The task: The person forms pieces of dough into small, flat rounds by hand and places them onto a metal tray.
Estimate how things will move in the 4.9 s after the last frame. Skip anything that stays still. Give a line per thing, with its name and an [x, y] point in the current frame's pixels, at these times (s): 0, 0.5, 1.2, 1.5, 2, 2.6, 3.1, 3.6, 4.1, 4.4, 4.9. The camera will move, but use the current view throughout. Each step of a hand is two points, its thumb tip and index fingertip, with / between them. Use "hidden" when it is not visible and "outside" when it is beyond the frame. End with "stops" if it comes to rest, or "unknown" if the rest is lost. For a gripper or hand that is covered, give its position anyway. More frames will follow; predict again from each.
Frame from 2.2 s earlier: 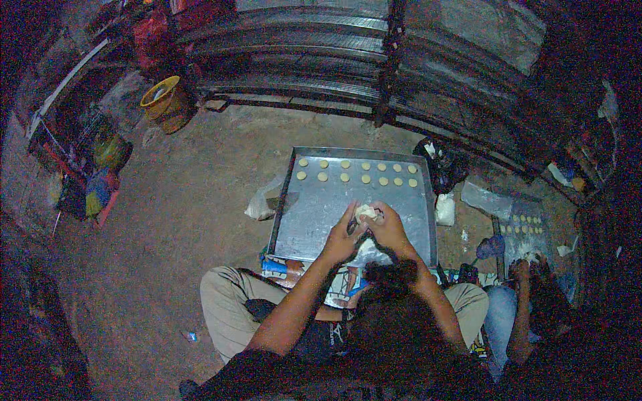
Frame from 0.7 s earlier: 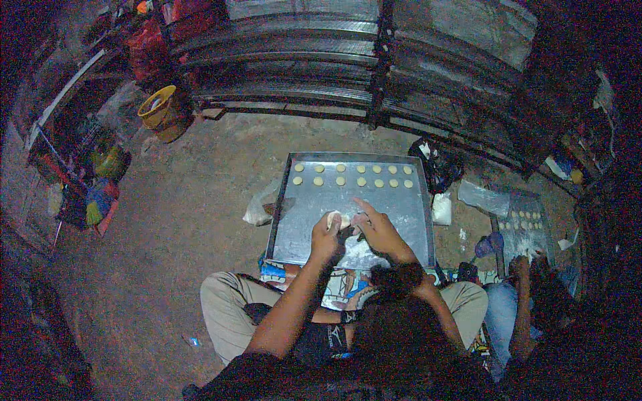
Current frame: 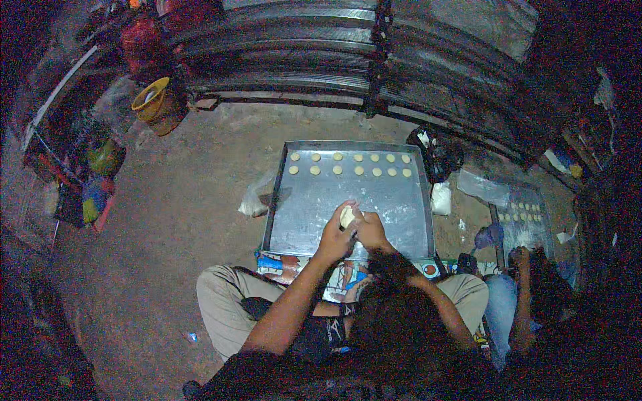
lump of pale dough: [348, 217] [337, 212] [352, 206] [343, 204] [351, 208] [345, 205] [354, 205] [337, 210] [355, 209] [349, 214] [351, 205]
left hand: [357, 221]/[353, 203] [327, 202]/[339, 202] [356, 220]/[349, 196] [340, 203]/[342, 197] [343, 205]/[353, 196] [336, 204]/[342, 203] [342, 204]/[344, 201] [331, 200]/[344, 206] [339, 210]/[353, 207] [338, 206]/[349, 201] [337, 203]/[347, 195]
right hand: [353, 210]/[348, 222] [348, 208]/[337, 219] [355, 205]/[354, 212] [355, 200]/[347, 217] [354, 207]/[349, 207] [347, 210]/[343, 207] [353, 204]/[350, 212] [342, 211]/[337, 224] [354, 204]/[348, 211] [349, 208]/[342, 219] [350, 204]/[350, 205]

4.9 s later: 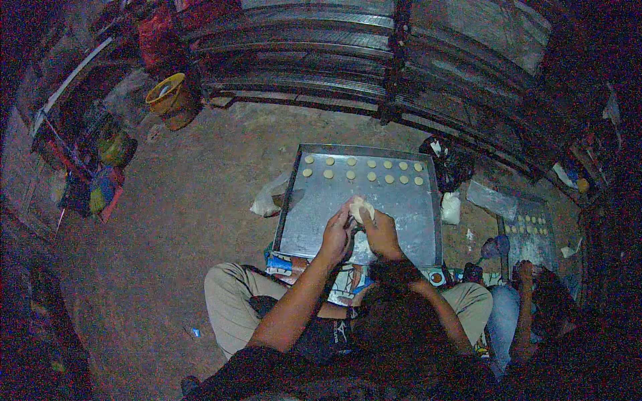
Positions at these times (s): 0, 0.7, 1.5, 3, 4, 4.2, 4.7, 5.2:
lump of pale dough: [361, 210] [348, 214] [344, 214] [361, 221] [353, 212] [359, 201] [363, 215] [357, 217]
left hand: [348, 208]/[357, 200] [344, 204]/[348, 205] [340, 204]/[346, 206] [369, 224]/[372, 208] [346, 204]/[357, 206] [356, 209]/[358, 208] [359, 214]/[360, 213] [352, 209]/[353, 215]
right hand: [361, 209]/[360, 210] [349, 232]/[363, 223] [346, 224]/[352, 225] [361, 215]/[357, 223] [354, 216]/[355, 221] [362, 211]/[360, 210] [364, 211]/[363, 214] [365, 214]/[364, 221]

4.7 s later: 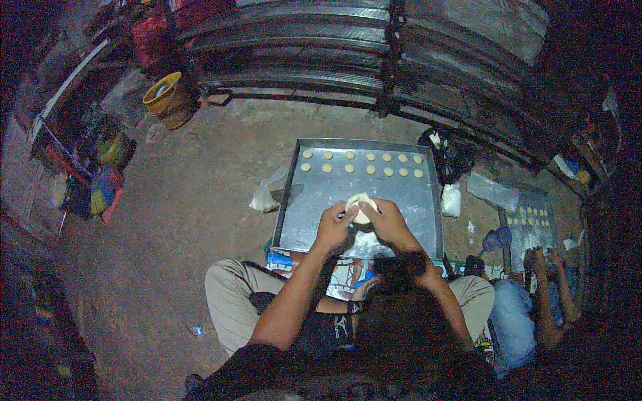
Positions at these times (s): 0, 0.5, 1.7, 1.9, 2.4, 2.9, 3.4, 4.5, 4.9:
lump of pale dough: [361, 209] [355, 211] [364, 219] [368, 215] [390, 212] [364, 235] [379, 224] [377, 224] [372, 224]
left hand: [357, 208]/[359, 207] [350, 204]/[352, 209] [359, 209]/[355, 213] [357, 209]/[355, 207] [332, 225]/[324, 220] [332, 223]/[322, 225] [330, 224]/[321, 226] [331, 219]/[324, 220] [330, 216]/[323, 215]
right hand: [362, 204]/[361, 208] [363, 208]/[363, 215] [362, 217]/[362, 211] [371, 217]/[375, 208] [392, 217]/[392, 212] [366, 243]/[366, 234] [378, 229]/[380, 221] [379, 222]/[379, 219] [378, 222]/[379, 217]

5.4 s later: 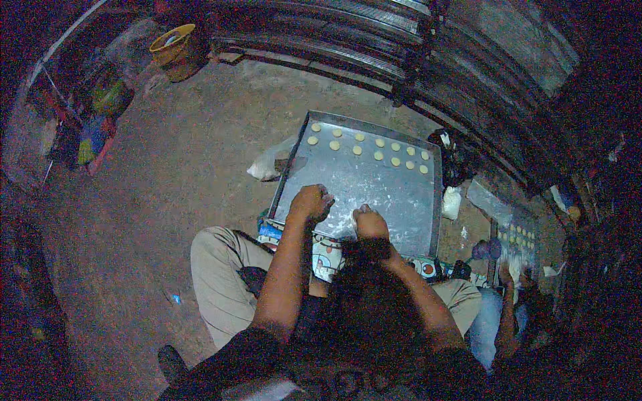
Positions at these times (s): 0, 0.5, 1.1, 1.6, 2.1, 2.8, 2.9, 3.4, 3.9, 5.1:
lump of pale dough: [357, 214] [365, 222] [383, 196] [344, 217] [401, 218] [359, 222] [359, 222] [393, 208] [379, 198] [359, 195]
left hand: [332, 199]/[325, 199] [331, 202]/[323, 203] [335, 200]/[327, 197] [334, 202]/[327, 201] [338, 207]/[330, 205] [346, 220]/[341, 217] [346, 219]/[339, 215] [348, 215]/[343, 212] [368, 216]/[365, 191] [354, 188]/[361, 190]
right hand: [357, 220]/[356, 214] [365, 229]/[365, 223] [383, 198]/[385, 193] [344, 230]/[346, 224] [400, 210]/[401, 211] [360, 230]/[362, 226] [360, 230]/[362, 227] [396, 204]/[392, 202] [382, 191]/[375, 190] [361, 199]/[361, 202]

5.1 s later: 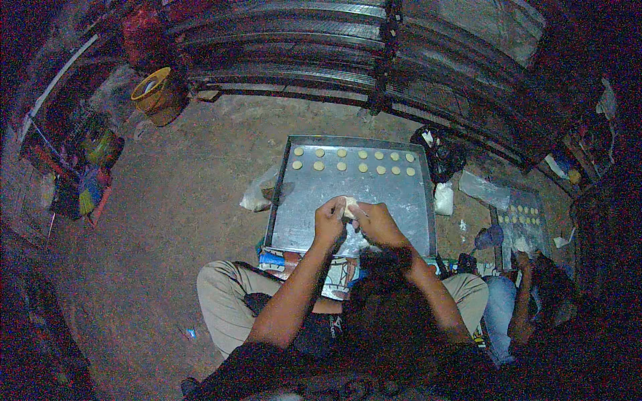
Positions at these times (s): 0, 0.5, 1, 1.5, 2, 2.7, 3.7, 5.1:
left hand: [343, 201]/[350, 202] [341, 201]/[343, 198] [348, 202]/[356, 196] [345, 201]/[348, 197] [355, 210]/[355, 189] [344, 199]/[353, 199] [343, 199]/[351, 202] [353, 204]/[355, 199]
right hand: [351, 211]/[352, 214] [342, 224]/[350, 193] [352, 211]/[358, 203] [356, 208]/[354, 197] [360, 204]/[358, 211] [358, 205]/[348, 217] [351, 203]/[343, 215] [358, 201]/[351, 208]

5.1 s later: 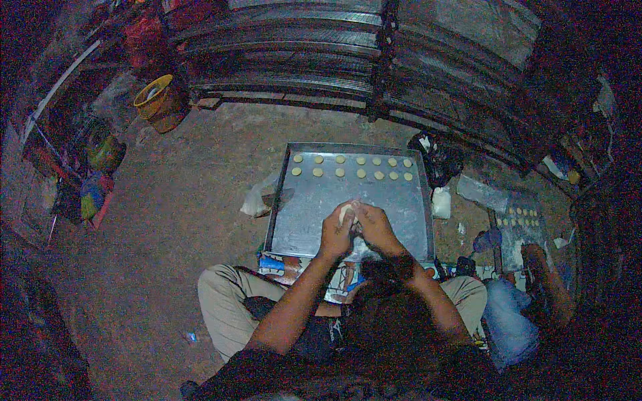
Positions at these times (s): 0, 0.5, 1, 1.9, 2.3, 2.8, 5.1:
lump of pale dough: [348, 214] [355, 220] [342, 216] [375, 212] stops
left hand: [351, 210]/[353, 205] [350, 211]/[357, 200] [343, 205]/[353, 202] [358, 223]/[350, 215] [356, 224]/[348, 216] [354, 220]/[348, 216] [353, 212]/[349, 210]
right hand: [355, 206]/[349, 214] [357, 207]/[351, 226] [349, 210]/[341, 215] [359, 219]/[373, 213] [359, 221]/[373, 213] [358, 219]/[371, 210] [355, 212]/[361, 213]

